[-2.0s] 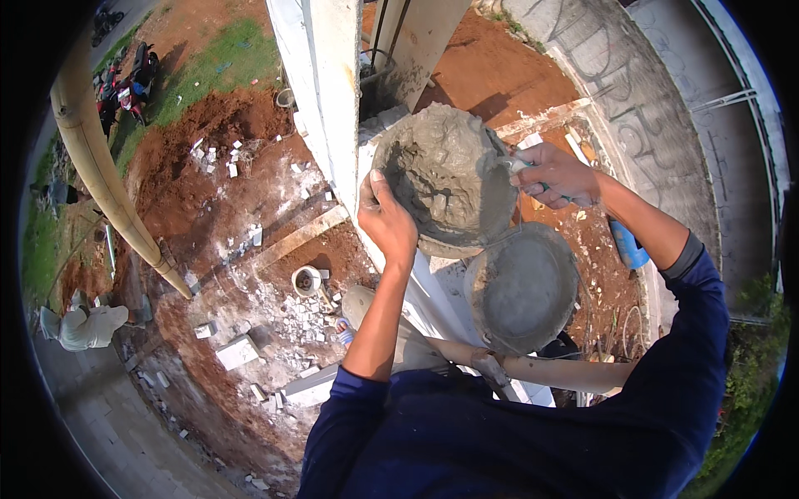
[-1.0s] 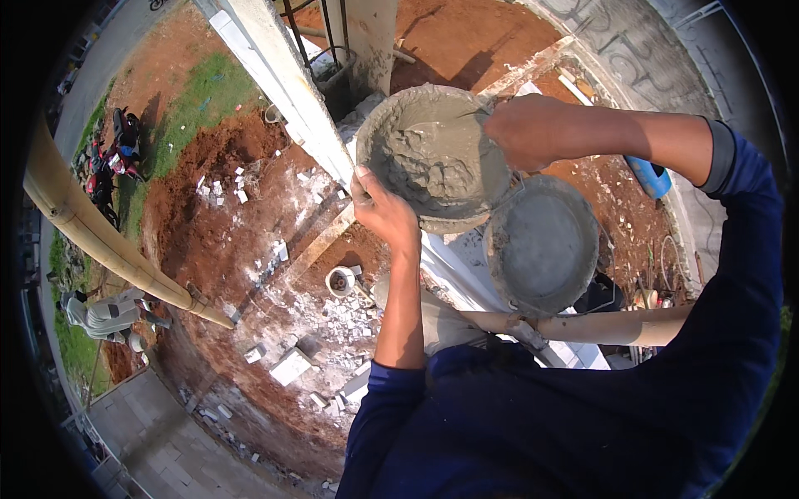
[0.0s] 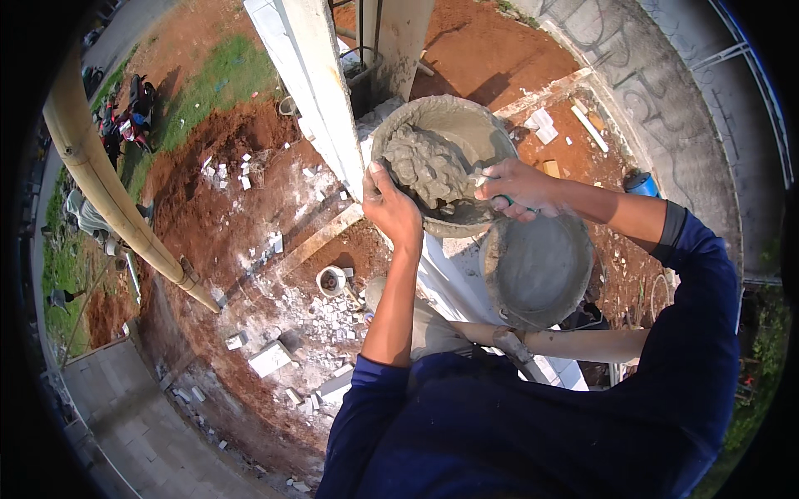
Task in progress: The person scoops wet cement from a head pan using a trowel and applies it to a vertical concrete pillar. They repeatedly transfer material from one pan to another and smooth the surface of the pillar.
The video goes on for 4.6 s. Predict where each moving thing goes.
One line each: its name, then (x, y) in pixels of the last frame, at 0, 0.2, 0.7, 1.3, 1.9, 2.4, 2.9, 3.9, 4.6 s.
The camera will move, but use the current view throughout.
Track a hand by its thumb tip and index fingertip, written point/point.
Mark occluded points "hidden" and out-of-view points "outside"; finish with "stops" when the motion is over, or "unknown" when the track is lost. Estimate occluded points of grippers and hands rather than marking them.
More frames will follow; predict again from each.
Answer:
green-handled trowel: (459, 178) (469, 162) (402, 33) (458, 133) (457, 172) (454, 86) (457, 36) (461, 186) (379, 42)
right hand: (479, 195)/(491, 196) (496, 176)/(503, 181) (432, 67)/(441, 66) (493, 160)/(488, 152) (492, 190)/(491, 189) (491, 101)/(492, 110) (506, 76)/(509, 62) (495, 207)/(502, 207) (408, 72)/(414, 64)

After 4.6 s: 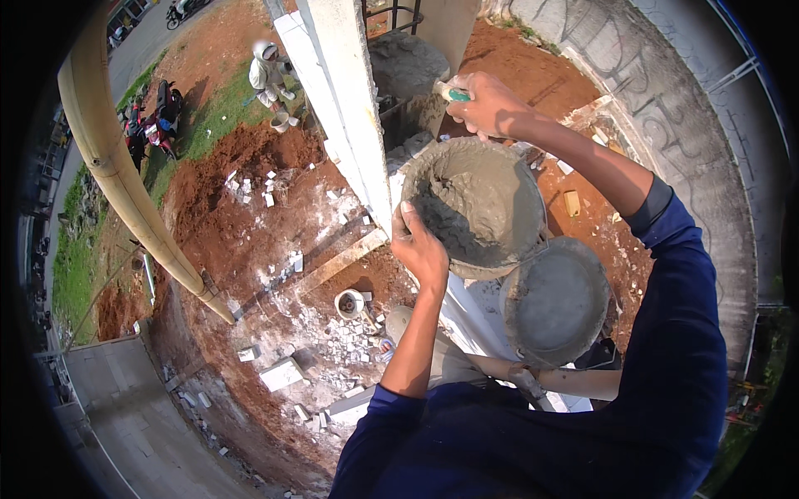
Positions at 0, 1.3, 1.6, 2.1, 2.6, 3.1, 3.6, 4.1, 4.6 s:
cement-coated bucket with tan rim: (472, 207) (479, 211) (479, 210) (481, 208) (484, 202) (460, 191) (423, 269) (364, 361) (365, 354)
green-handled trowel: (426, 75) (493, 224) (502, 208) (437, 85) (511, 134) (526, 172) (532, 265) (380, 324) (377, 354)
left hand: (408, 205)/(413, 201) (415, 205)/(428, 203) (415, 203)/(425, 199) (418, 201)/(422, 197) (475, 230)/(449, 226) (438, 218)/(416, 201) (393, 302)/(370, 264) (350, 387)/(324, 352) (357, 391)/(326, 349)
right hand: (453, 109)/(458, 100) (530, 248)/(531, 247) (540, 232)/(541, 231) (470, 120)/(473, 108) (554, 167)/(560, 159) (572, 208)/(577, 202) (588, 327)/(596, 300) (416, 361)/(416, 340) (392, 384)/(391, 370)

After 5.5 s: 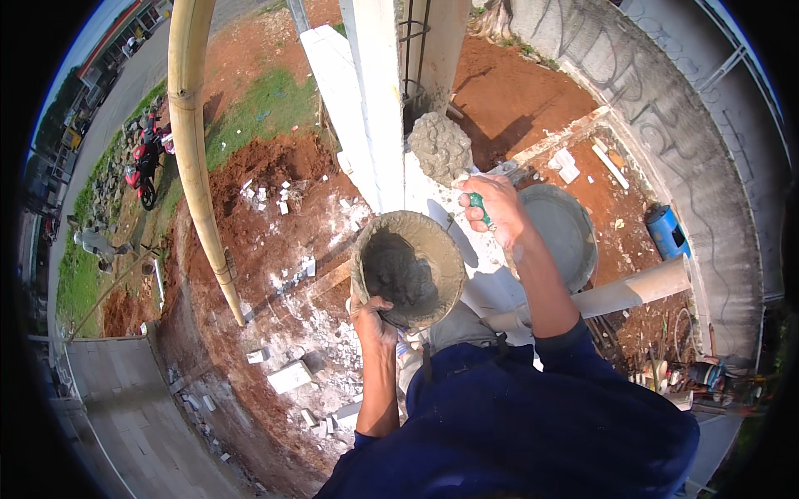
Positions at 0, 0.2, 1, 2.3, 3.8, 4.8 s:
cement-coated bucket with tan rim: (408, 271) (398, 277) (341, 340) (375, 271) (382, 270) (384, 261)
green-handled trowel: (451, 162) (445, 93) (422, 138) (386, 283) (391, 255) (387, 282)
left hand: (390, 303)/(364, 269) (375, 312)/(351, 283) (333, 372)/(303, 350) (363, 310)/(335, 281) (367, 312)/(341, 275) (372, 299)/(343, 265)
right hand: (464, 185)/(460, 187) (430, 125)/(438, 129) (407, 155)/(408, 159) (412, 301)/(406, 304) (410, 297)/(412, 282) (411, 299)/(405, 303)

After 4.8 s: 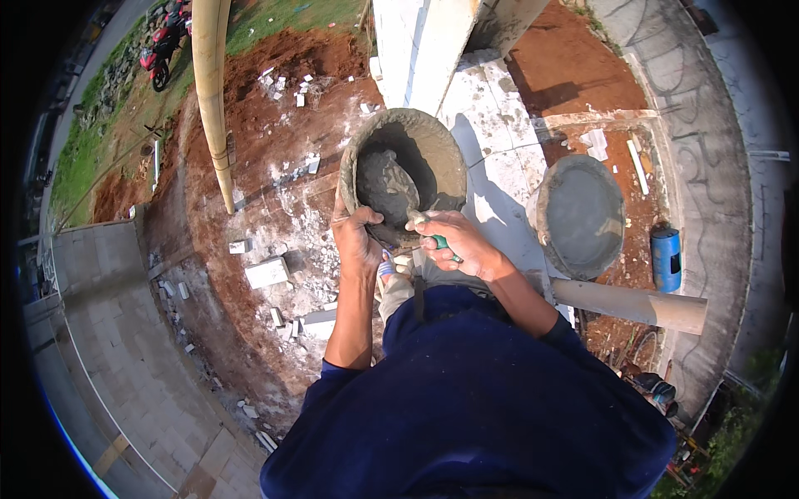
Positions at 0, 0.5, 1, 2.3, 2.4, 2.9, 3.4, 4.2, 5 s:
cement-coated bucket with tan rim: (402, 177) (401, 183) (403, 191) (426, 181) (425, 182) (400, 196) (357, 235) (206, 306) (189, 102)
green-handled trowel: (399, 201) (500, 95) (516, 15) (402, 204) (404, 203) (478, 125) (525, 0) (488, 156) (597, 140)
left hand: (378, 216)/(354, 171) (370, 227)/(345, 191) (371, 229)/(344, 188) (387, 218)/(372, 163) (391, 220)/(375, 169) (369, 230)/(349, 193) (350, 253)/(330, 234) (234, 297)/(237, 303) (453, 204)/(450, 190)
right hand: (421, 227)/(412, 229) (512, 131)/(498, 126) (491, 55)/(501, 52) (412, 224)/(408, 226) (420, 225)/(410, 228) (497, 163)/(478, 157) (499, 35)/(502, 30) (490, 200)/(485, 184) (553, 218)/(563, 197)

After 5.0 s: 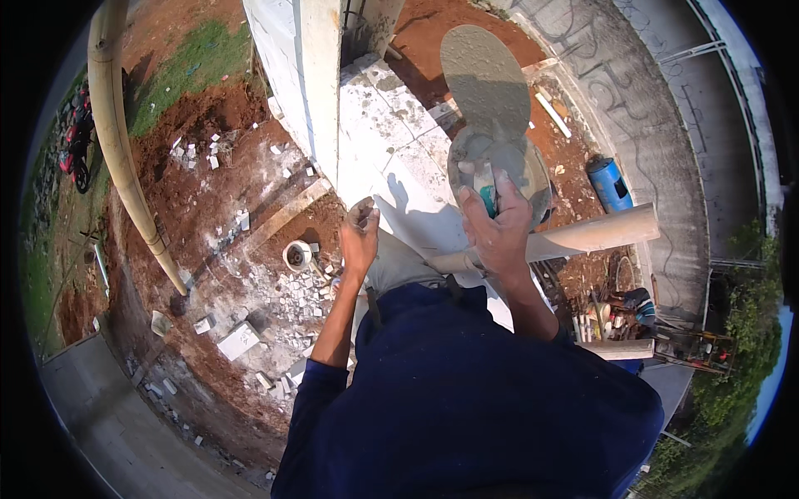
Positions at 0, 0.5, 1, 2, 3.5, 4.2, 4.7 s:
gray cement bucket: (502, 175) (497, 182) (500, 182) (474, 176) (419, 135) stops
green-handled trowel: (486, 106) (716, 233) (689, 190) (534, 148) (438, 106) (446, 113) (387, 4)
left hand: (375, 216)/(368, 203) (488, 249)/(504, 234) (514, 200)/(505, 198) (452, 156)/(435, 119) (358, 124)/(354, 128) stops
right hand: (465, 194)/(470, 172) (671, 261)/(675, 240) (659, 215)/(658, 222) (517, 182)/(523, 185) (461, 133)/(464, 118) (476, 127)/(490, 131) (408, 25)/(421, 29)

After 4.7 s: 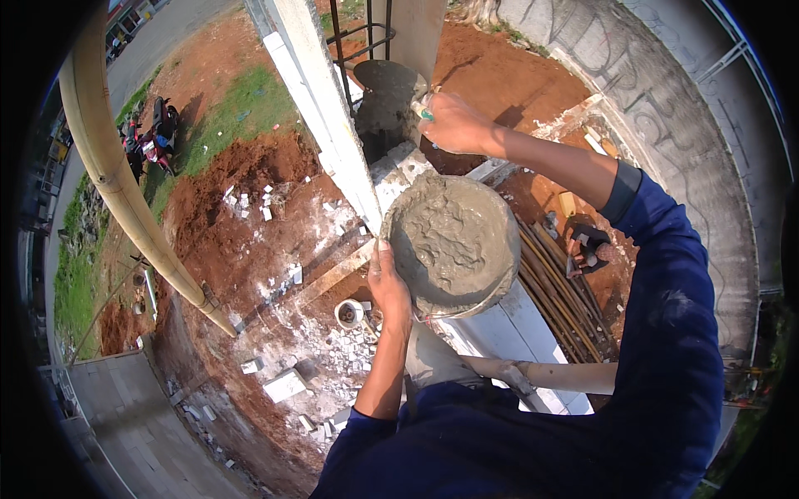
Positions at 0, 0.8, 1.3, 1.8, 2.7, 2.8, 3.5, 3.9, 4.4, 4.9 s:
green-handled trowel: (402, 94) (462, 204) (465, 234) (472, 193) (470, 196) (470, 199) (468, 235) (473, 213) (395, 114) (474, 186)
left hand: (382, 242)/(386, 236) (391, 232)/(385, 226) (384, 221)/(383, 221) (384, 226)/(383, 224) (390, 221)/(387, 220) (393, 220)/(389, 219) (386, 212)/(384, 216) (386, 214)/(381, 216) (385, 213)/(384, 211) (414, 218)/(398, 207)
right hand: (429, 120)/(445, 121) (494, 231)/(490, 217) (491, 252)/(497, 253) (514, 209)/(512, 212) (511, 231)/(513, 219) (506, 235)/(509, 223) (504, 257)/(506, 255) (524, 232)/(526, 233) (426, 138)/(430, 126) (518, 210)/(518, 197)

